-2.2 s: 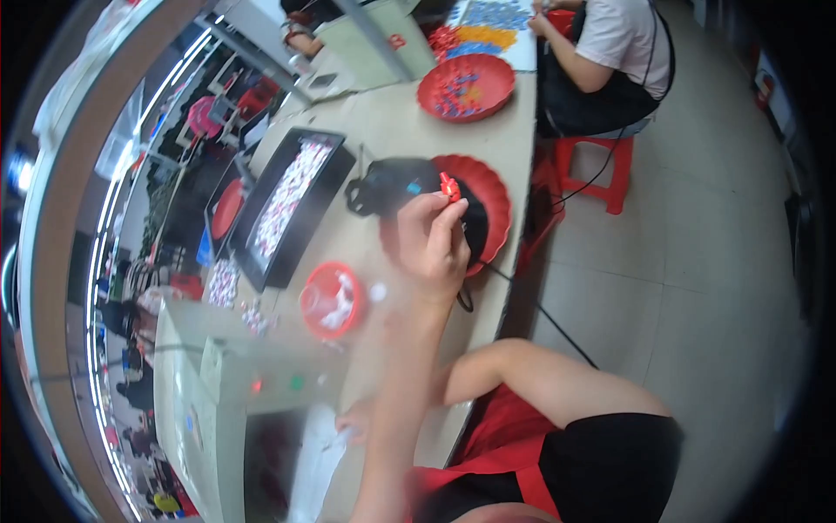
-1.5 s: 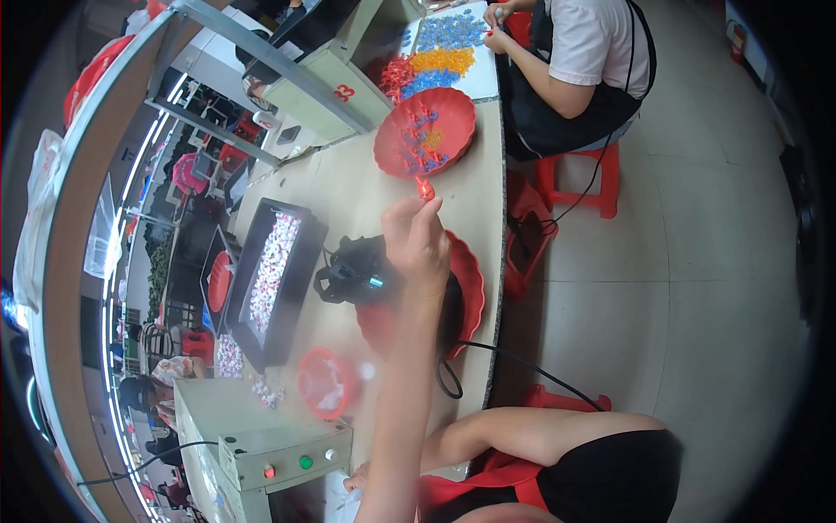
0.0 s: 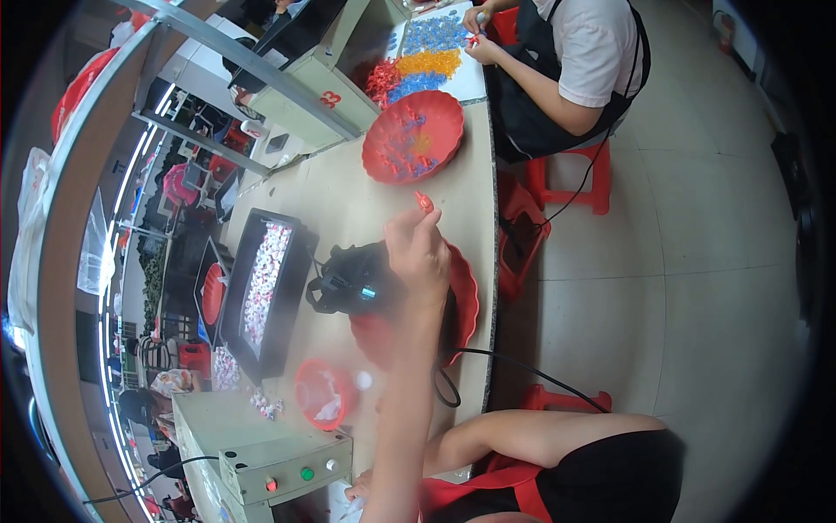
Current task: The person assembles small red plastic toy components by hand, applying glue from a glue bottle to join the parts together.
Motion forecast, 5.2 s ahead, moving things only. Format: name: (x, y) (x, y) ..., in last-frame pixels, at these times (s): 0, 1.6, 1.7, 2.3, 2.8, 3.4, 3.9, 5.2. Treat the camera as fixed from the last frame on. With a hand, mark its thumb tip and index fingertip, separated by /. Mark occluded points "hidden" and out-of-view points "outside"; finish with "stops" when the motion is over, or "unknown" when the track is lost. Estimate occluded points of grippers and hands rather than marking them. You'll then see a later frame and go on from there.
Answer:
red toy torso: (425, 203) outside outside outside hidden hidden hidden hidden
glue bottle with needle tip: hidden (379, 469) (380, 469) (379, 462) (365, 505) outside outside outside
left hand: (428, 220)/(436, 211) outside outside (318, 504)/(314, 504) outside outside outside outside
right hand: (362, 503)/(351, 492) (385, 476)/(374, 468) (386, 476)/(374, 468) (385, 469)/(374, 460) (373, 513)/(358, 499) outside outside outside

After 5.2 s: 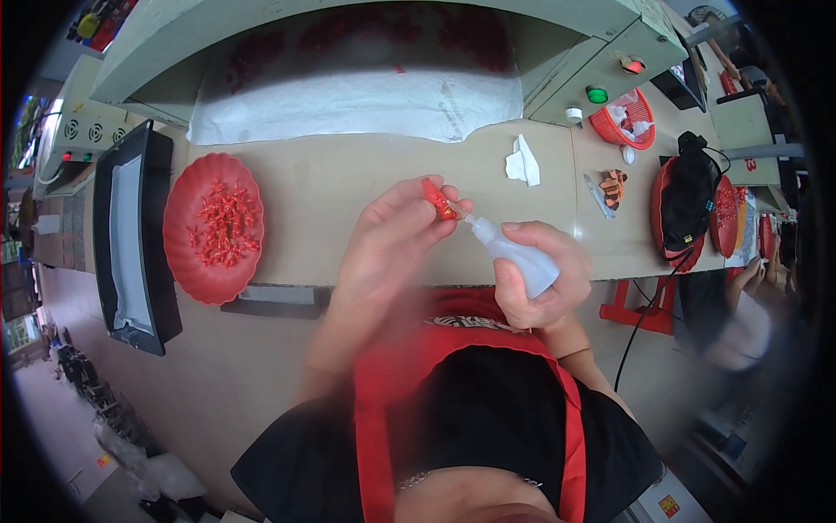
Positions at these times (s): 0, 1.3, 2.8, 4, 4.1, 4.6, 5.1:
red toy torso: (439, 200) (440, 200) (440, 203) (440, 202) (440, 202) (435, 198) (436, 177)
glue bottle with needle tip: (519, 260) (518, 261) (520, 261) (518, 260) (519, 260) (527, 259) (536, 251)
left hand: (423, 208)/(439, 180) (422, 205)/(442, 178) (424, 208)/(441, 183) (426, 209)/(439, 181) (425, 209)/(438, 181) (417, 198)/(435, 178) (421, 190)/(432, 165)
right hand: (502, 257)/(515, 228) (499, 258)/(512, 229) (500, 256)/(515, 230) (500, 256)/(512, 232) (500, 256)/(512, 231) (512, 255)/(523, 228) (522, 253)/(537, 215)

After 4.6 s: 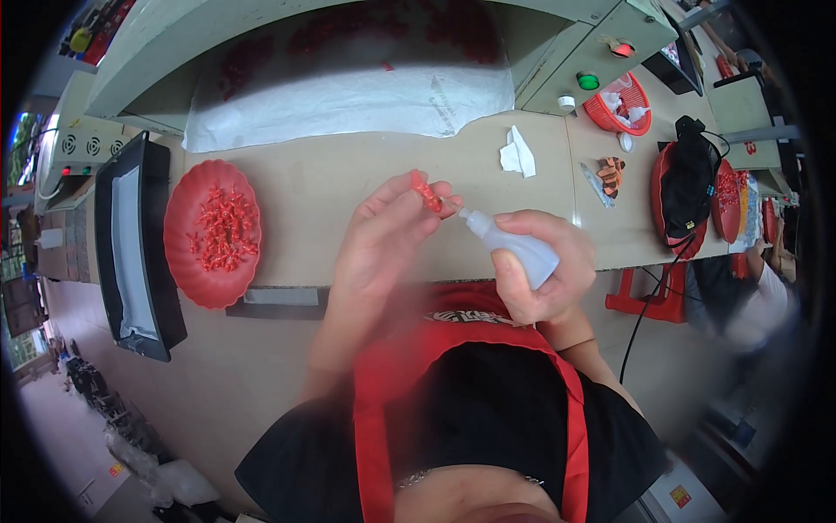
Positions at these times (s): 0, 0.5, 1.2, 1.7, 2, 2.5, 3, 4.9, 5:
red toy torso: (426, 194) (426, 173) (351, 187) (360, 187) (348, 189) (408, 187) (409, 195) (397, 200) (397, 200)
glue bottle with needle tip: (519, 251) (529, 242) (447, 39) (437, 30) (434, 33) (495, 174) (485, 232) (467, 253) (467, 254)
small red toy arm: hidden hidden hidden hidden hidden (431, 182) (422, 205) (406, 213) (406, 213)
left hand: (407, 195)/(425, 174) (411, 186)/(422, 161) (336, 199)/(351, 173) (345, 199)/(359, 174) (334, 202)/(348, 176) (388, 192)/(400, 167) (398, 206)/(401, 177) (411, 208)/(385, 181) (411, 208)/(385, 182)
right hand: (504, 247)/(512, 219) (514, 244)/(527, 206) (437, 46)/(442, 40) (424, 34)/(429, 30) (423, 42)/(425, 41) (449, 189)/(439, 181) (443, 213)/(439, 204) (424, 223)/(427, 218) (423, 223)/(426, 217)

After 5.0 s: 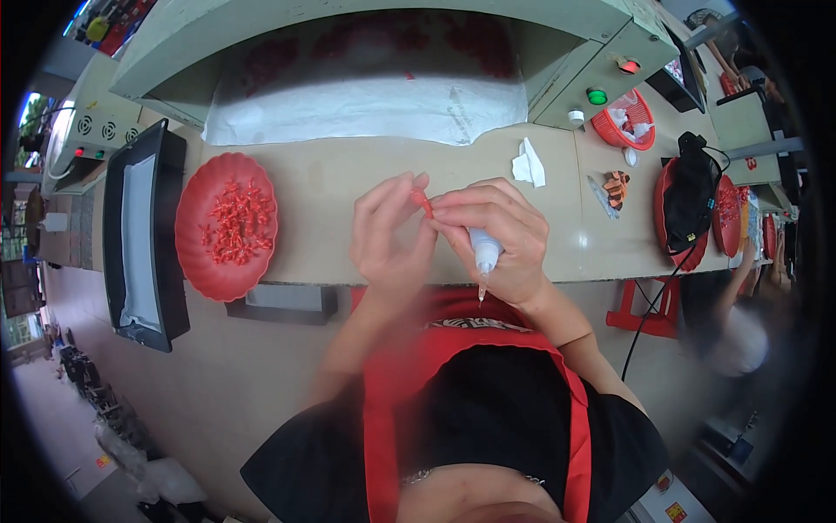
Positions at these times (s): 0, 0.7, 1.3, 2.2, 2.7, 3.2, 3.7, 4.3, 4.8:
red toy torso: (419, 197) (414, 197) (404, 200) (418, 207) (420, 230) (418, 220) (412, 189) (411, 194) (409, 196)
glue bottle with needle tip: (485, 250) (480, 252) (465, 258) (497, 217) (490, 197) (483, 186) (506, 243) (494, 255) (491, 256)
small red toy arm: (428, 209) (424, 208) (417, 215) (436, 206) (432, 219) (432, 205) (416, 181) (417, 194) (417, 196)
left hand: (431, 207)/(411, 178) (418, 209)/(408, 180) (404, 209)/(398, 189) (409, 225)/(409, 199) (409, 246)/(416, 212) (408, 232)/(412, 205) (416, 206)/(404, 187) (424, 212)/(403, 190) (422, 214)/(401, 189)
right hand: (444, 220)/(449, 213) (439, 219)/(443, 210) (424, 222)/(440, 202) (453, 210)/(457, 175) (445, 213)/(442, 185) (447, 205)/(445, 171) (481, 253)/(500, 204) (477, 254)/(481, 225) (473, 254)/(478, 225)

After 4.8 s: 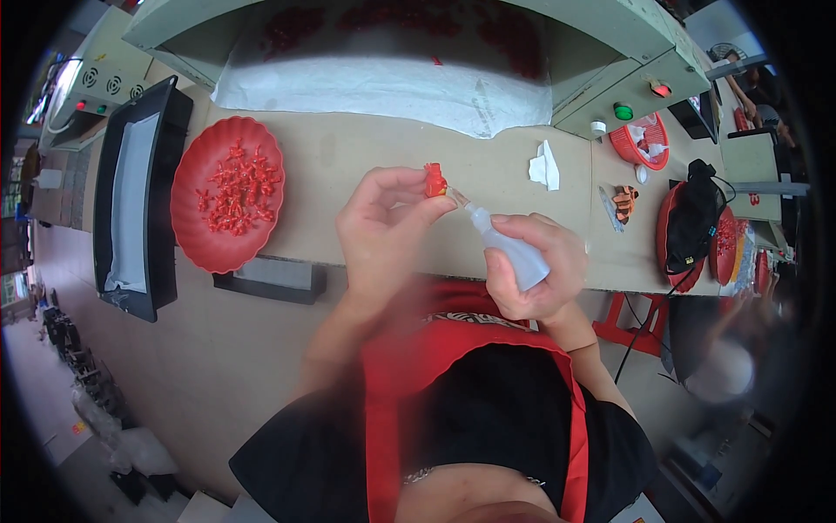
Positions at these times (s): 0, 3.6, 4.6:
red toy torso: (434, 182) (383, 175) (331, 184)
glue bottle with needle tip: (515, 254) (449, 149) (395, 102)
small red toy arm: (441, 183) (395, 175) hidden
left hand: (445, 202)/(426, 174) (367, 178)/(385, 171) (333, 196)/(324, 183)
right hand: (495, 249)/(507, 220) (440, 160)/(435, 139) (363, 107)/(358, 110)

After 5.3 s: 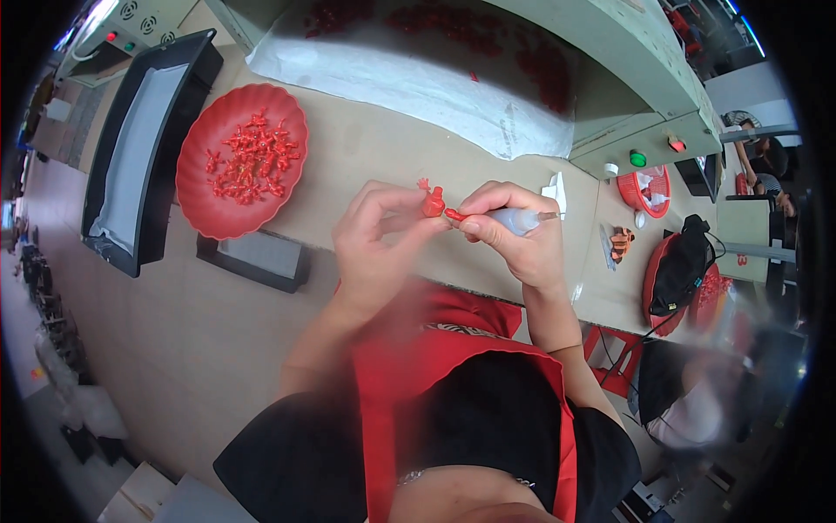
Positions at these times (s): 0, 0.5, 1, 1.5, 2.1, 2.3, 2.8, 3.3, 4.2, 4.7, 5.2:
red toy torso: (434, 204) (443, 211) (451, 210) (451, 214) (449, 215) (448, 214) (445, 212) (444, 215) (421, 196) stops
glue bottle with needle tip: (515, 220) (517, 231) (517, 218) (513, 216) (506, 214) (504, 213) (499, 213) (494, 214) (498, 219) stops
small red toy arm: (425, 186) (434, 191) (445, 192) (449, 195) (448, 194) (447, 193) (445, 192) (446, 195) (402, 191) stops
small red toy arm: (453, 214) (461, 219) (465, 221) (464, 224) (461, 227) (459, 226) (455, 225) (450, 230) (439, 192) stops
left hand: (440, 220)/(423, 198) (445, 223)/(432, 201) (453, 226)/(441, 203) (456, 231)/(446, 202) (442, 229)/(445, 202) (442, 227)/(445, 200) (443, 230)/(440, 198) (443, 236)/(441, 199) (383, 187)/(422, 185) stops
right hand: (466, 223)/(467, 214) (467, 230)/(475, 219) (470, 228)/(484, 212) (470, 231)/(471, 183) (465, 242)/(464, 175) (463, 240)/(464, 172) (459, 234)/(458, 176) (451, 248)/(452, 178) (454, 226)/(462, 179) (456, 220)/(462, 181) (458, 219)/(463, 181)

